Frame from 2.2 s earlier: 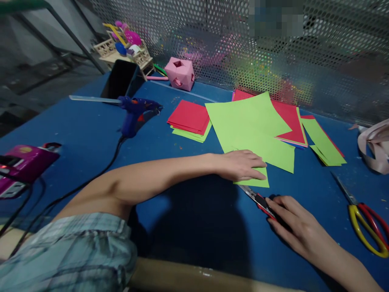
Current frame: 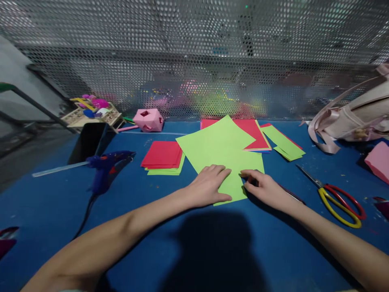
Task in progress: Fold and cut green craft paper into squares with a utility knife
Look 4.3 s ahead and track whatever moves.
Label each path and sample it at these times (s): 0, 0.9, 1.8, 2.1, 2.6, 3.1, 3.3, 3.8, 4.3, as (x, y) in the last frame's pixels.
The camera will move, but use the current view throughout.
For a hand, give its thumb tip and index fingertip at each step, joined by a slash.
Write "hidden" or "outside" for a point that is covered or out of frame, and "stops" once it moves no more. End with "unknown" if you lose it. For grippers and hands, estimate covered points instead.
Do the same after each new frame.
small green paper square: (230, 187) (233, 194) (228, 185) (229, 191) (227, 191) (229, 191) (230, 189) (189, 159) (158, 153)
left hand: (230, 200)/(231, 172) (224, 186)/(231, 184) (216, 177)/(219, 177) (222, 184)/(228, 171) (222, 184)/(226, 170) (223, 184)/(226, 173) (222, 184)/(227, 167) (181, 152)/(185, 155) (162, 147)/(159, 145)
right hand: (246, 183)/(239, 175) (252, 188)/(239, 174) (252, 187)/(239, 178) (243, 188)/(239, 176) (241, 193)/(236, 182) (237, 180)/(232, 164) (235, 176)/(230, 165) (252, 184)/(248, 175) (265, 190)/(260, 175)

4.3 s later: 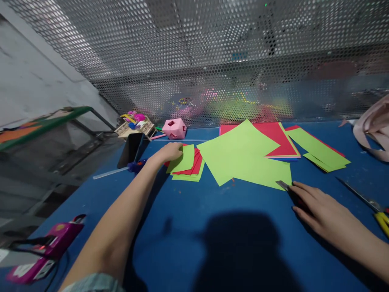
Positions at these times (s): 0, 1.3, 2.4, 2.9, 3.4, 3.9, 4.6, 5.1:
green paper rectangle: (261, 170) (259, 165) (262, 211) (257, 208) stops
left hand: (185, 153)/(182, 151) (229, 157)/(225, 157) (244, 201)/(246, 203) (239, 198)/(248, 198) (237, 198)/(246, 195) (235, 197)/(242, 203) (234, 199)/(239, 202) (233, 202)/(239, 203)
right hand: (295, 207)/(287, 187) (311, 191)/(306, 181) (275, 220)/(263, 219) (270, 226)/(260, 214) (269, 228)/(259, 217) (268, 229)/(264, 226) (269, 231)/(260, 225) (270, 230)/(260, 225)

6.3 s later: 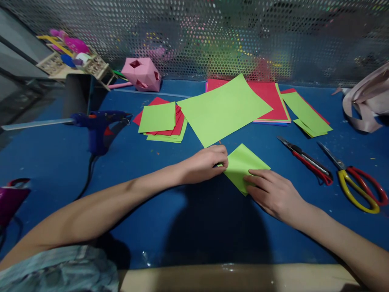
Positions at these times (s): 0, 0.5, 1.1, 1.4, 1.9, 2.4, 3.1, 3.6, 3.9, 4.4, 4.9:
left hand: (226, 167)/(225, 172) (225, 168)/(224, 171) (225, 168)/(225, 172) (225, 167)/(224, 172) (229, 180)/(228, 185) (248, 222)/(248, 191) (250, 226)/(247, 195) (250, 224)/(246, 195) (249, 225)/(246, 195) (250, 226)/(246, 196) (252, 236)/(244, 200)
right hand: (251, 192)/(246, 190) (251, 191)/(245, 189) (251, 193)/(244, 190) (251, 194)/(244, 190) (250, 194)/(244, 190) (253, 191)/(244, 184) (245, 175)/(236, 160) (252, 175)/(246, 158) (269, 191)/(265, 173) (240, 174)/(241, 150) (235, 179)/(223, 161)

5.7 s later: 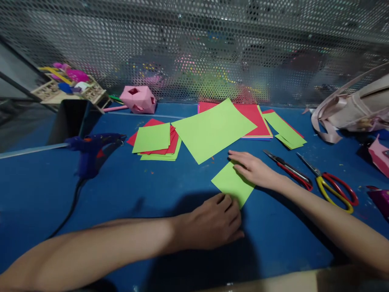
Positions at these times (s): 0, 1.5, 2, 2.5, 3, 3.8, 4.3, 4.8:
green paper rectangle: (233, 184) (226, 170) (227, 171) (228, 171) (229, 171) (228, 170) (231, 173) (229, 175)
left hand: (243, 232)/(237, 214) (225, 190)/(229, 185) (229, 198)/(232, 191) (229, 198)/(235, 191) (230, 200)/(236, 193) (228, 191)/(236, 187) (223, 177)/(230, 178) (220, 175)/(225, 164)
right hand: (234, 167)/(225, 158) (243, 182)/(239, 187) (240, 157)/(235, 156) (234, 152)/(234, 156) (236, 154)/(236, 157) (236, 162)/(230, 165) (256, 185)/(243, 183) (255, 182)/(245, 175)

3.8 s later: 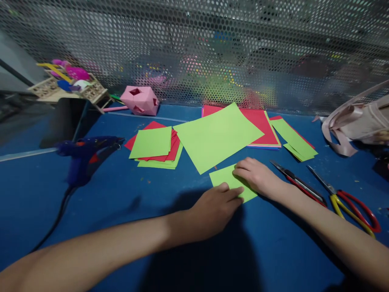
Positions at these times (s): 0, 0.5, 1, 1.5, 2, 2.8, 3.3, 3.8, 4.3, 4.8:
red and black utility knife: (300, 184) (300, 184) (300, 184) (292, 180) (274, 177) (268, 174) (267, 181) (276, 194) stops
left hand: (232, 206)/(241, 202) (228, 192)/(235, 192) (224, 187)/(229, 175) (229, 192)/(230, 179) (228, 198)/(230, 175) (228, 199)/(230, 176) (228, 199)/(233, 179) (229, 200)/(233, 184) (228, 200)/(238, 189) (228, 200)/(238, 189)
right hand: (241, 173)/(234, 176) (264, 202)/(249, 199) (263, 199)/(252, 190) (291, 187)/(286, 176) (282, 184)/(273, 175) (275, 181)/(266, 174) (275, 185)/(264, 178) (289, 200)/(274, 193) (291, 202)/(275, 195) (291, 204)/(276, 197)

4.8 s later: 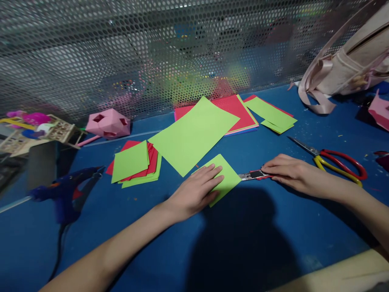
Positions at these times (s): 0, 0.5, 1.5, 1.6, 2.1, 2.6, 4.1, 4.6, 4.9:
red and black utility knife: (261, 174) (261, 176) (261, 179) (263, 180) (263, 181) (262, 182) (261, 192) (259, 195) (259, 197)
right hand: (273, 177)/(259, 175) (275, 181)/(260, 177) (274, 184)/(258, 178) (274, 184)/(259, 179) (275, 187)/(260, 181) (276, 187)/(259, 181) (276, 201)/(259, 191) (274, 204)/(258, 194) (273, 205)/(257, 197)

